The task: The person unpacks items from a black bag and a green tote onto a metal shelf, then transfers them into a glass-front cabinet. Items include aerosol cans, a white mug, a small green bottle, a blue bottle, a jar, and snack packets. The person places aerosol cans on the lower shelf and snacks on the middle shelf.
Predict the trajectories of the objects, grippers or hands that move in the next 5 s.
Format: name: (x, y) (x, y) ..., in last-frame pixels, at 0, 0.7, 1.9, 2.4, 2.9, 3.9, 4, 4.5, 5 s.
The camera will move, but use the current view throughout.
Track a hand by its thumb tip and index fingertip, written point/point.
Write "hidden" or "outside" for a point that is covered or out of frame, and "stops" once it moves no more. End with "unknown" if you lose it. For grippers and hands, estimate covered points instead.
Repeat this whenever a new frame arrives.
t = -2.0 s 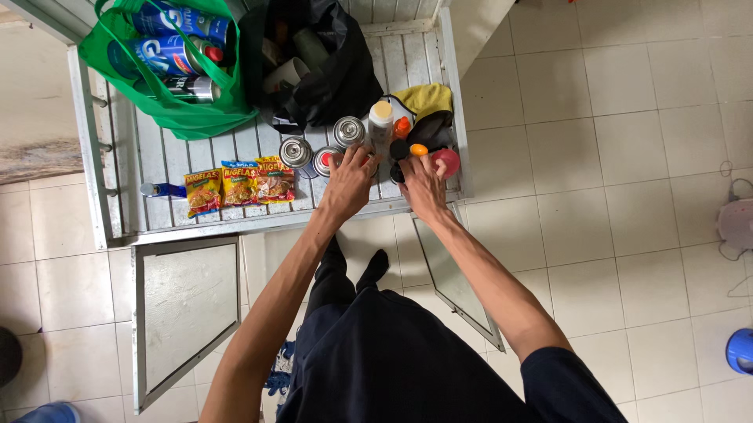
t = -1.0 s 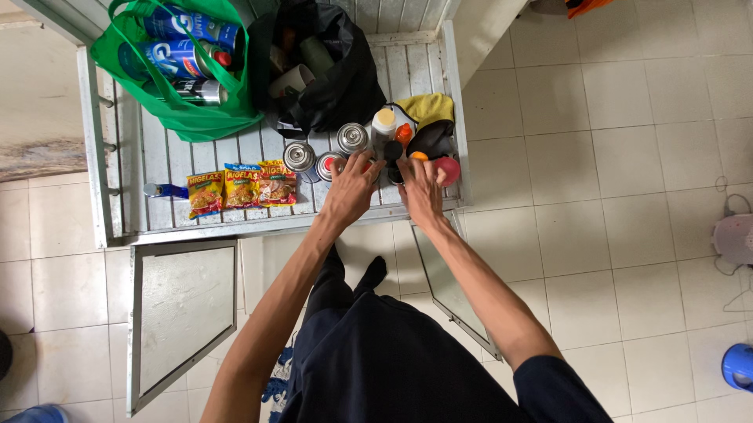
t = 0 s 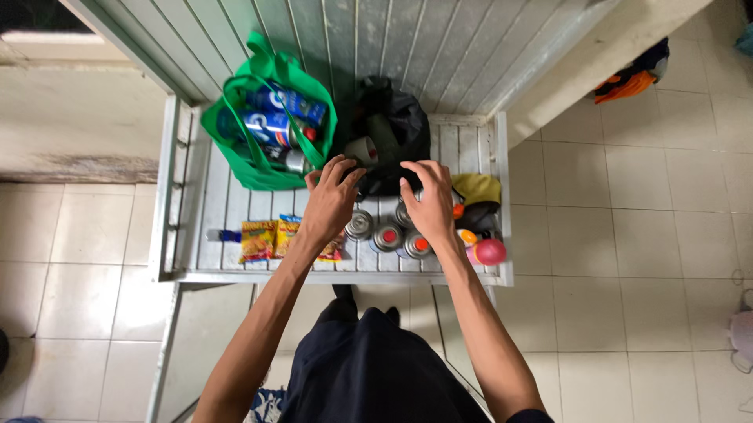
small bottle with red cap: hidden hidden (381, 163) (394, 169) (405, 188) (410, 206) (410, 209) (404, 207) (400, 209)
left hand: (354, 190)/(363, 170) (358, 176)/(362, 150) (351, 173)/(357, 152) (384, 184)/(384, 159) (403, 202)/(399, 182) (396, 218)/(395, 201) stops
right hand: (403, 181)/(404, 164) (384, 173)/(387, 149) (385, 165)/(385, 162) (404, 166)/(407, 159) (419, 178)/(422, 178) (418, 205)/(421, 200) (419, 205)/(422, 200) (417, 203)/(414, 197) (415, 203)/(414, 199)

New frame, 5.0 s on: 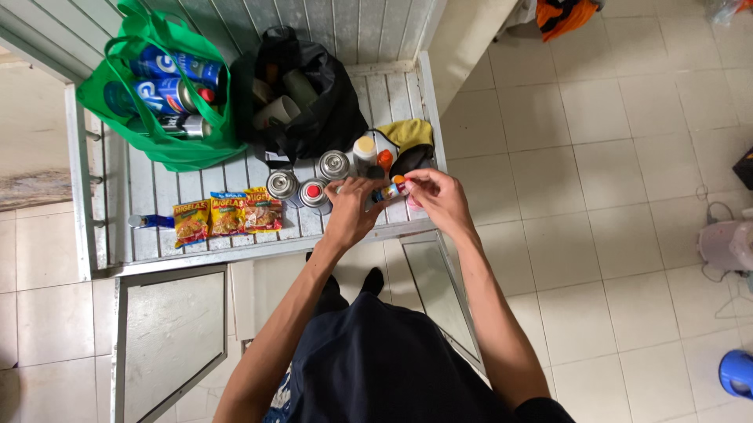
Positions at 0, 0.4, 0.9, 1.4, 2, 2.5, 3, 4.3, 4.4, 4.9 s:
small bottle with red cap: (392, 190) (406, 202) hidden hidden hidden hidden hidden hidden hidden hidden
white mug with logo: (277, 114) (277, 114) (277, 114) (277, 114) (277, 114) (277, 114) (311, 120) (323, 223) (330, 223) (353, 244)
small slim black tube: hidden hidden hidden hidden hidden hidden hidden (352, 140) (348, 149) (347, 169)
left hand: (388, 205)/(386, 184) (379, 208)/(387, 192) (375, 210)/(387, 193) (376, 204)/(379, 187) (332, 177)/(329, 151) (310, 148)/(304, 119) (314, 146)/(307, 115) (338, 172)/(330, 116) (342, 176)/(334, 118) (354, 197)/(330, 139)
right hand: (407, 183)/(406, 178) (407, 205)/(407, 197) (411, 205)/(406, 200) (406, 206)/(404, 200) (359, 168)/(358, 152) (334, 121)/(337, 95) (340, 140)/(336, 102) (354, 172)/(355, 114) (349, 181)/(353, 121) (357, 195)/(378, 131)

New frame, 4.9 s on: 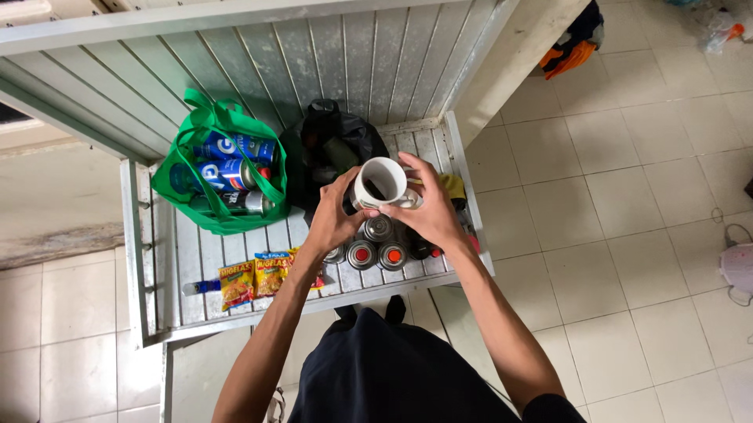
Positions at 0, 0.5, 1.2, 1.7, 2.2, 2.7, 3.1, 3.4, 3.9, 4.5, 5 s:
white mug with logo: (381, 183) (376, 181) (372, 178) (371, 158) (378, 177) (383, 182) (373, 188) (375, 190) (339, 213) (282, 261) (275, 272)
small slim black tube: (374, 189) (381, 191) (374, 195) (369, 197) (352, 205) (328, 204) (328, 203) (326, 207) (295, 221) (256, 274) (259, 290)
left hand: (380, 217)/(361, 168) (382, 218)/(365, 178) (352, 184)/(374, 193) (357, 187)/(374, 189) (347, 196)/(362, 194) (329, 208)/(327, 188) (322, 201)/(329, 184) (318, 203)/(325, 190) (296, 223)/(304, 211) (275, 271)/(281, 258) (278, 290)/(278, 277)
right hand: (383, 208)/(400, 155) (411, 187)/(407, 193) (382, 186)/(389, 183) (372, 192)/(379, 187) (398, 181)/(404, 179) (423, 205)/(428, 199) (426, 191)/(422, 200) (425, 190)/(420, 201) (394, 203)/(387, 214) (318, 253)/(316, 262) (302, 274)/(302, 278)

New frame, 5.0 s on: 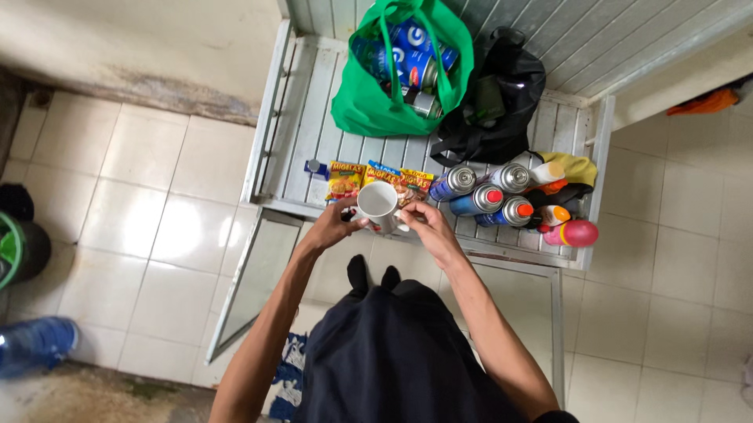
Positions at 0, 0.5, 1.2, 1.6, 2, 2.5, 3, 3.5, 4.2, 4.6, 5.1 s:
white mug with logo: (378, 204) (360, 185) (310, 116) (307, 120) (307, 126) (320, 133) stops
small slim black tube: (348, 214) (334, 203) (287, 139) (289, 136) (285, 134) (279, 130) (302, 144) (321, 162) (336, 169) stops
left hand: (369, 221)/(367, 206) (356, 208)/(349, 184) (321, 148)/(301, 116) (316, 148)/(296, 122) (316, 154)/(298, 130) (295, 156)/(284, 135) (319, 162)/(316, 150) (331, 179)/(329, 169) (332, 180)/(337, 173) (331, 174)/(335, 164) (376, 153)/(383, 141)
right hand: (403, 214)/(399, 217) (388, 201)/(386, 204) (350, 134)/(353, 137) (343, 135)/(344, 133) (344, 142)/(345, 138) (344, 128)/(344, 122) (325, 153)/(327, 149) (340, 174)/(344, 169) (355, 192)/(350, 176) (353, 184)/(351, 177) (425, 169)/(425, 161)

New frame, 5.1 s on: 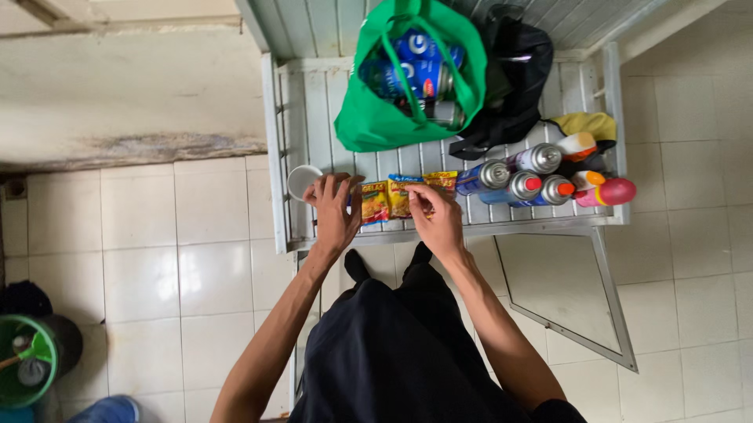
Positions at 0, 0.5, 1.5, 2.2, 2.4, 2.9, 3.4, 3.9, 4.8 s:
small green bottle: hidden hidden hidden (460, 111) (471, 111) (505, 121) (526, 115) (509, 116) (510, 126)
black fabric bag: (508, 82) (508, 82) (469, 103) (470, 99) (474, 94) (482, 95) (475, 93) (466, 100) (464, 104)
left hand: (358, 192)/(362, 179) (460, 144)/(469, 127) (449, 153)/(454, 133) (445, 145)/(447, 130) (454, 138)/(449, 117) (490, 131)/(488, 120) (463, 141)/(467, 131) (458, 155)/(466, 150) (460, 135)/(464, 131)
right hand: (411, 195)/(409, 187) (505, 136)/(506, 128) (468, 121)/(459, 116) (465, 117)/(462, 110) (480, 111)/(480, 105) (521, 111)/(515, 113) (521, 112)/(529, 105) (515, 133)/(497, 126) (516, 142)/(496, 133)

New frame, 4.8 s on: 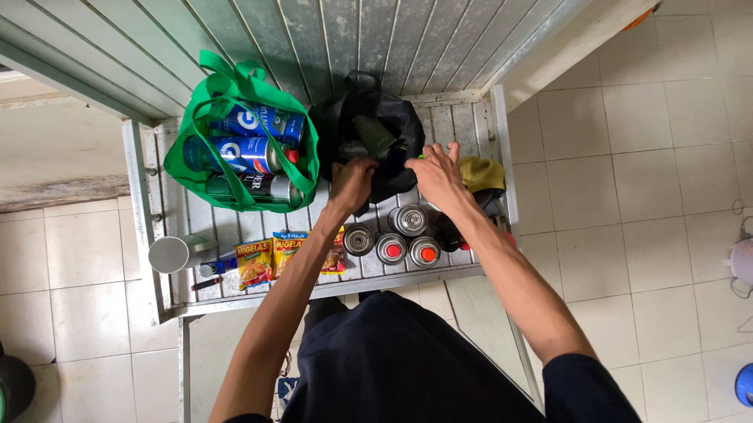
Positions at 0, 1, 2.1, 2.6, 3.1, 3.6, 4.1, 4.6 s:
small green bottle: (421, 157) (401, 176) (341, 242) (235, 287) (186, 297) (195, 284) (178, 305) (178, 305)
left hand: (372, 170)/(377, 165) (386, 191)/(383, 173) (346, 258)/(334, 237) (234, 290)/(231, 278) (189, 311)/(178, 302) (205, 304)/(189, 295) (202, 307)/(184, 292) (247, 292)/(239, 273)
right hand: (429, 175)/(408, 165) (414, 163)/(420, 165) (360, 223)/(355, 211) (258, 267)/(256, 254) (205, 296)/(197, 288) (215, 279)/(204, 275) (208, 281)/(192, 270) (278, 281)/(271, 266)

